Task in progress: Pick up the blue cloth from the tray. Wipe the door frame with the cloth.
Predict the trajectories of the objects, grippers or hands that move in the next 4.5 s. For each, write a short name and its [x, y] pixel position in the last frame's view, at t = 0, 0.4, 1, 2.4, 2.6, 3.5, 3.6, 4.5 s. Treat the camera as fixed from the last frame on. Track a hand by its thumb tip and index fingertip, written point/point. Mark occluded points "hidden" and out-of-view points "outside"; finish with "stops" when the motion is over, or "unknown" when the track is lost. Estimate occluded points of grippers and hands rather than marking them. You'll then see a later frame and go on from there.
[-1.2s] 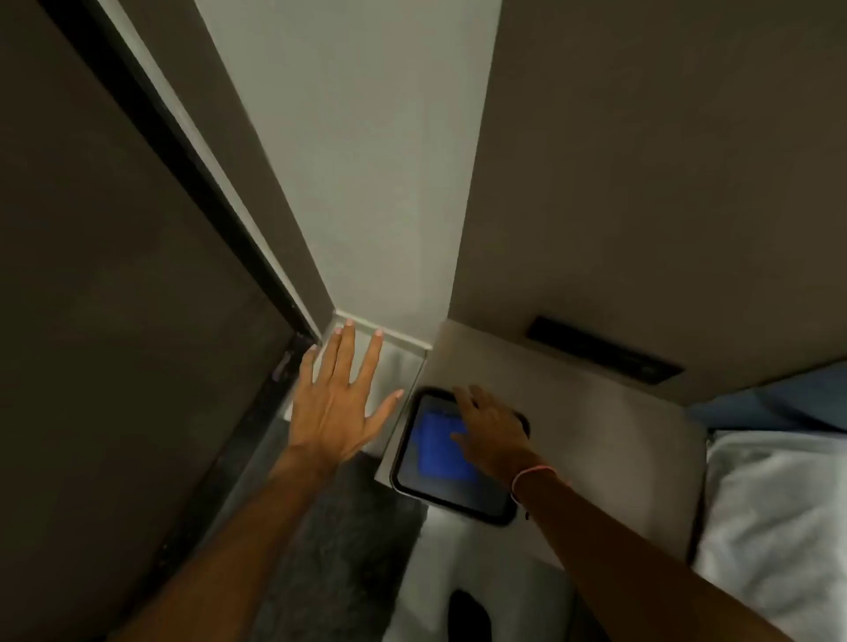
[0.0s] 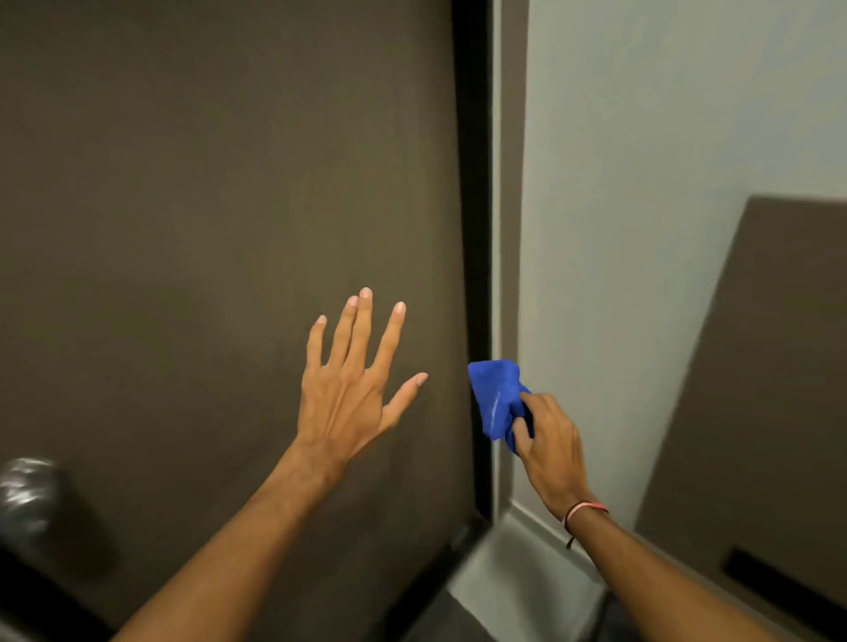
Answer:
blue cloth: [500, 401] [84, 50] outside hidden hidden hidden hidden outside
right hand: [526, 424]/[516, 415] [175, 121]/[160, 71] outside unknown

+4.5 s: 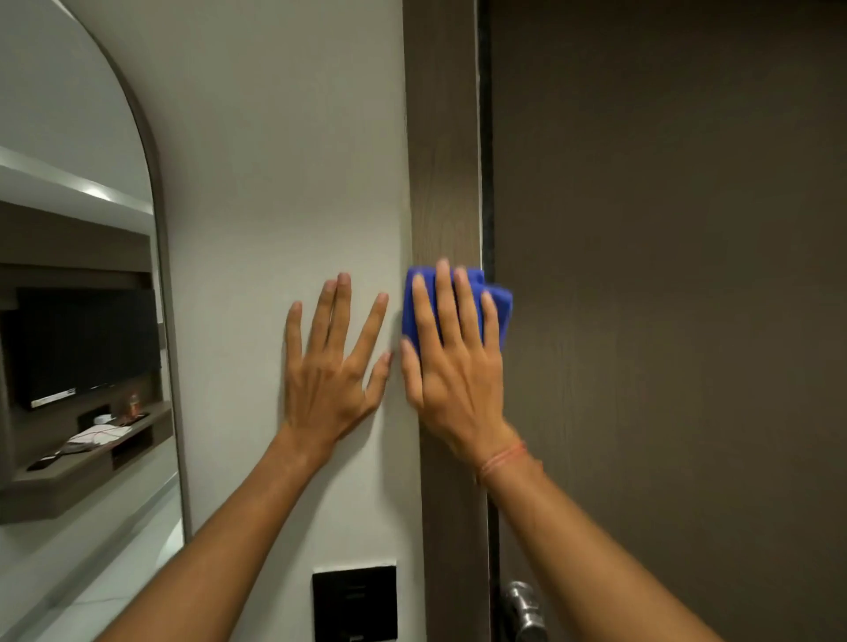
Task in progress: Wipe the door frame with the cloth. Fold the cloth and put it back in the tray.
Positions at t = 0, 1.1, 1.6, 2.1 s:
blue cloth: [457, 312] outside outside hidden
left hand: [385, 343]/[370, 287] outside outside unknown
right hand: [407, 323]/[427, 267] outside outside unknown

